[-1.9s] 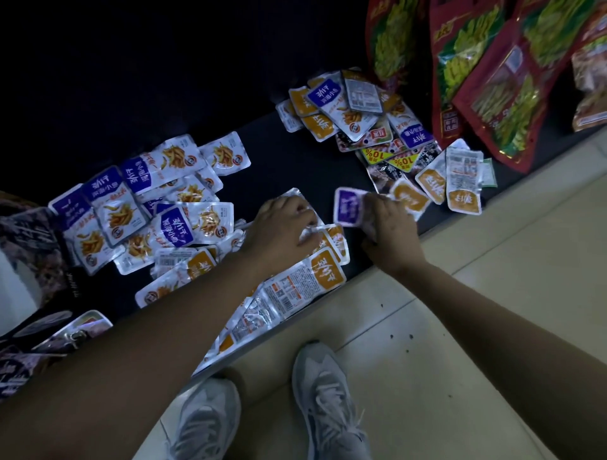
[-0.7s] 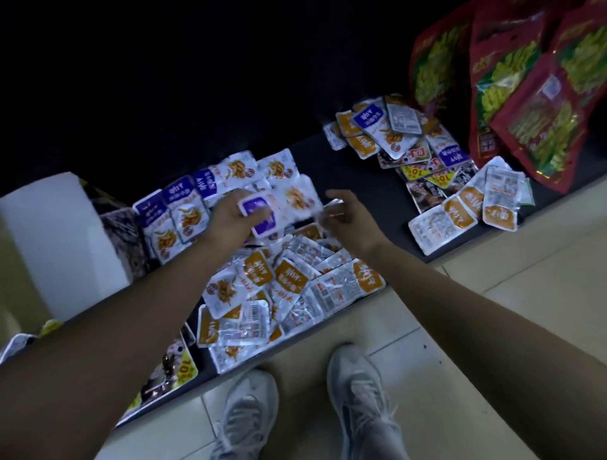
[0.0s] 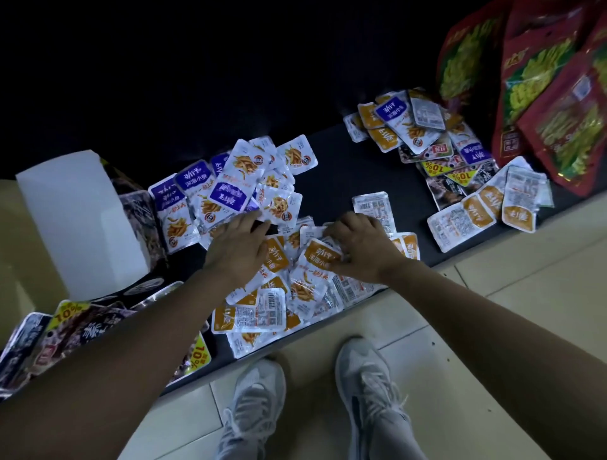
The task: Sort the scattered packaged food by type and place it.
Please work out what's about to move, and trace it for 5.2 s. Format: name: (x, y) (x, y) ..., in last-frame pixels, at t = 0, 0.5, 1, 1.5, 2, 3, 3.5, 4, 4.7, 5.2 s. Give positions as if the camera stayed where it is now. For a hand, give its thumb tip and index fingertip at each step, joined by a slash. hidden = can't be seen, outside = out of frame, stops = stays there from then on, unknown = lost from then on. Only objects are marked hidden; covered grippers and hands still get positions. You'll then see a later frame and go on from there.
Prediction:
bunch of black steak snack packets: (458, 181) (458, 181) (458, 181) (458, 181) (458, 181) (458, 181) (458, 181) (458, 181) (431, 195) (423, 201)
heap of orange-label snack packets: (299, 280) (305, 274) (312, 272) (322, 271) (345, 270) (356, 253) (356, 256) (349, 265) (334, 269) (334, 269)
orange-label silver snack packet: (461, 222) (461, 222) (461, 222) (461, 222) (429, 225) hidden hidden hidden hidden hidden
pair of orange-label snack packets: (514, 193) (514, 193) (514, 193) (514, 193) (514, 193) (471, 214) (425, 242) hidden hidden hidden
left hand: (266, 237)/(267, 214) (265, 245)/(261, 223) (286, 248)/(279, 229) (308, 220)/(295, 194) (385, 227)/(380, 204) (436, 233)/(443, 217) (422, 240)/(425, 211) (392, 221)/(397, 195) (401, 214)/(405, 200) (424, 194)/(408, 192)
right hand: (324, 261)/(324, 225) (319, 266)/(321, 235) (333, 236)/(342, 201) (354, 233)/(354, 204) (420, 223)/(429, 204) (468, 217)/(457, 212) (447, 227)/(438, 220) (400, 239)/(408, 217) (430, 222)/(427, 204) (428, 204)/(469, 180)

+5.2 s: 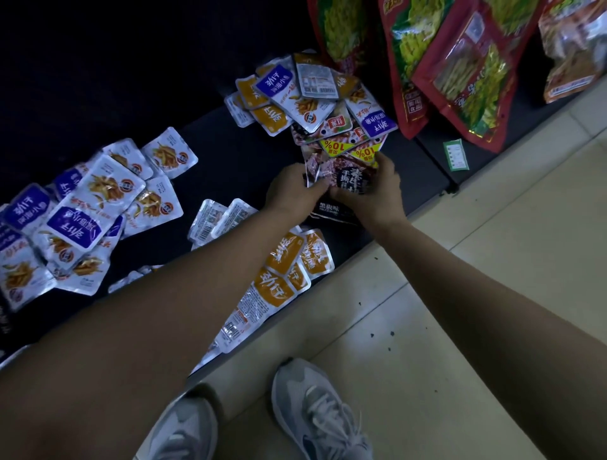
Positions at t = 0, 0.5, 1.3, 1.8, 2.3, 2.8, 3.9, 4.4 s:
bunch of black steak snack packets: (341, 182) (306, 200) (38, 405) outside outside hidden hidden hidden
bunch of black steak snack packets: (325, 127) (325, 127) (325, 127) (325, 127) (325, 127) (325, 127) (325, 127) (308, 161)
purple-label white snack packet: (292, 96) (292, 96) (292, 96) (292, 96) (292, 96) (292, 96) (279, 106) (215, 146)
orange-label silver snack packet: (316, 77) (316, 77) (316, 77) (316, 77) (316, 77) (316, 77) (316, 77) (258, 114)
left hand: (325, 178)/(312, 177) (283, 182)/(277, 199) outside outside outside (125, 277)/(141, 275) (282, 156)/(290, 113) (274, 166)/(263, 136)
right hand: (330, 189)/(374, 154) (299, 221)/(321, 172) outside outside outside (222, 249)/(219, 237) (311, 195)/(304, 153) (327, 169)/(341, 149)

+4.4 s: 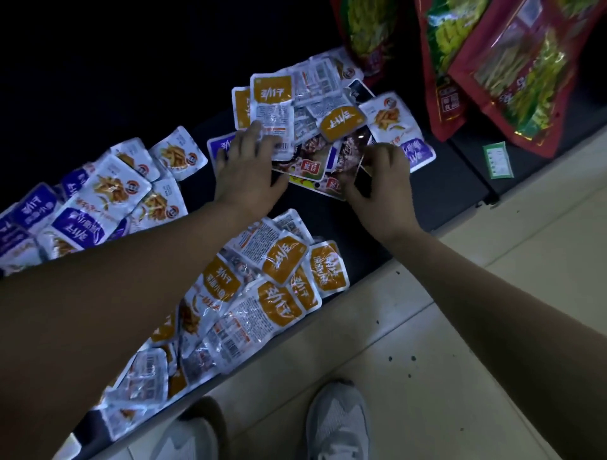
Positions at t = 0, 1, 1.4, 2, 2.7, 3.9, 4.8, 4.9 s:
bunch of black steak snack packets: (324, 166) (298, 160) (316, 163) (305, 204) (265, 215) outside outside outside
purple-label white snack packet: (226, 148) (210, 164) hidden hidden hidden hidden hidden hidden
orange-label silver snack packet: (272, 114) (212, 154) stops
purple-label white snack packet: hidden hidden hidden (327, 180) hidden (318, 159) stops
left hand: (287, 170)/(277, 137) (267, 184)/(256, 144) (248, 163)/(251, 142) (255, 188)/(250, 193) (241, 193)/(223, 187) outside outside outside
right hand: (345, 175)/(363, 153) (308, 157)/(326, 167) (347, 167)/(355, 169) (359, 189)/(362, 194) (278, 214)/(292, 207) outside outside outside/(62, 342)

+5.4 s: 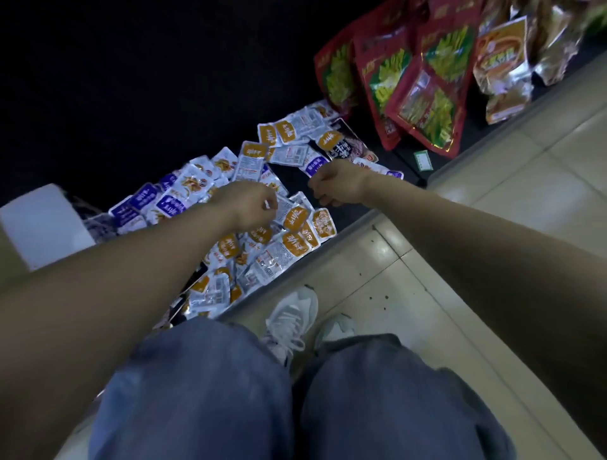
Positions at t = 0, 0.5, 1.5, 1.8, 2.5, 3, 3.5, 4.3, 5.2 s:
black steak snack packet: (346, 145) (346, 145) (340, 159) (340, 160) (194, 237) (113, 311) (102, 316) (102, 316) (95, 325)
purple-label white snack packet: (381, 171) (375, 176) (362, 199) stops
left hand: (277, 207)/(276, 203) (311, 202)/(310, 189) (313, 177)/(315, 167) (314, 156)/(315, 160) (191, 279)/(171, 232) (94, 358)/(94, 322) (143, 271)/(151, 260) (203, 273)/(187, 244) (178, 311)/(156, 279)
right hand: (316, 186)/(317, 192) (341, 199)/(345, 176) (328, 163)/(363, 137) (345, 152)/(348, 153) (205, 230)/(204, 218) (119, 313)/(129, 296) (198, 239)/(197, 244) (237, 264)/(221, 224) (221, 294)/(200, 261)

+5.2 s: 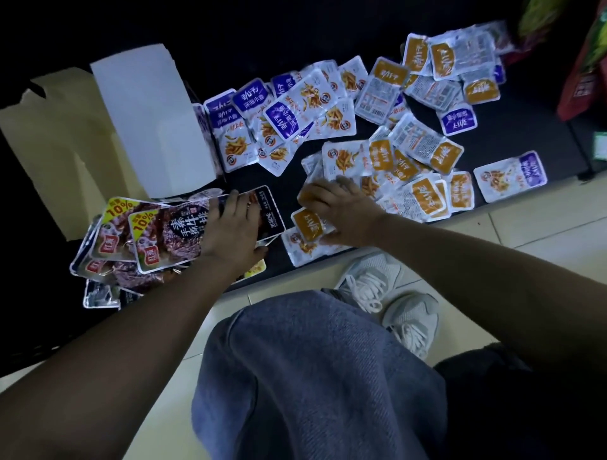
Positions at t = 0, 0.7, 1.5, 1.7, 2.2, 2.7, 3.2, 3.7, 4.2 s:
black steak snack packet: (180, 232) (217, 218) (235, 205) (235, 205) hidden hidden hidden hidden hidden
orange-label silver snack packet: (381, 91) (381, 91) (381, 91) (381, 91) (383, 96) (383, 83) (429, 162) (421, 177) (421, 177)
heap of orange-label snack packets: (375, 190) (393, 180) (381, 196) (376, 195) (377, 198) (376, 204) stops
left hand: (270, 244)/(252, 201) (310, 206)/(305, 178) (357, 183)/(361, 165) (364, 164)/(368, 145) (385, 121)/(378, 100) (377, 93)/(376, 78) (421, 156)/(424, 161) (410, 151)/(409, 141) (405, 143)/(391, 111)
right hand: (319, 239)/(303, 195) (358, 210)/(348, 169) (404, 187)/(398, 163) (403, 170)/(398, 136) (411, 160)/(411, 152) (416, 148)/(412, 136) (447, 155)/(440, 138) (444, 151)/(447, 125) (461, 147)/(473, 122)

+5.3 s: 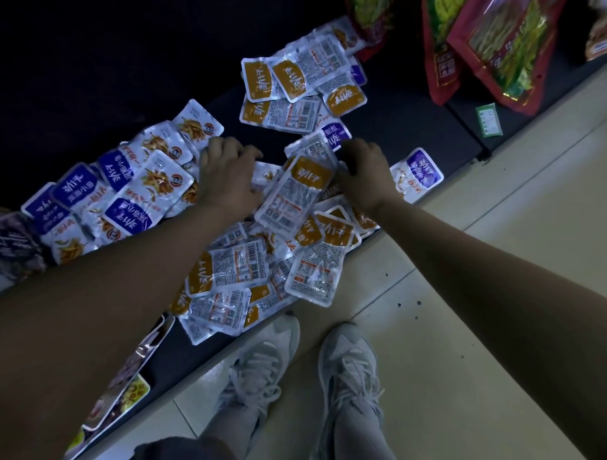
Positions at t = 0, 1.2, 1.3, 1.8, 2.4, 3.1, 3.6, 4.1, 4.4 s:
purple-label white snack packet: (414, 176) (414, 176) (414, 176) (414, 176) (396, 179) (326, 125) (187, 149) (195, 152) (195, 152)
purple-label white snack packet: (261, 175) (172, 167) (160, 154) (197, 149) (220, 127) stops
heap of orange-label snack packets: (270, 261) (264, 247) (266, 248) (263, 249) (284, 247) (272, 255) stops
left hand: (260, 182)/(254, 146) (196, 215)/(183, 179) (183, 201)/(174, 158) (208, 208)/(207, 178) (330, 194)/(327, 170) (307, 132)/(299, 130) (197, 148)/(191, 129) (260, 154)/(267, 136) (313, 170)/(312, 157)
right hand: (337, 163)/(340, 144) (264, 224)/(254, 189) (265, 223)/(254, 187) (301, 189)/(297, 161) (385, 184)/(430, 151) (337, 144)/(348, 135) (301, 166)/(297, 160) (337, 130)/(342, 134) (327, 142)/(348, 135)

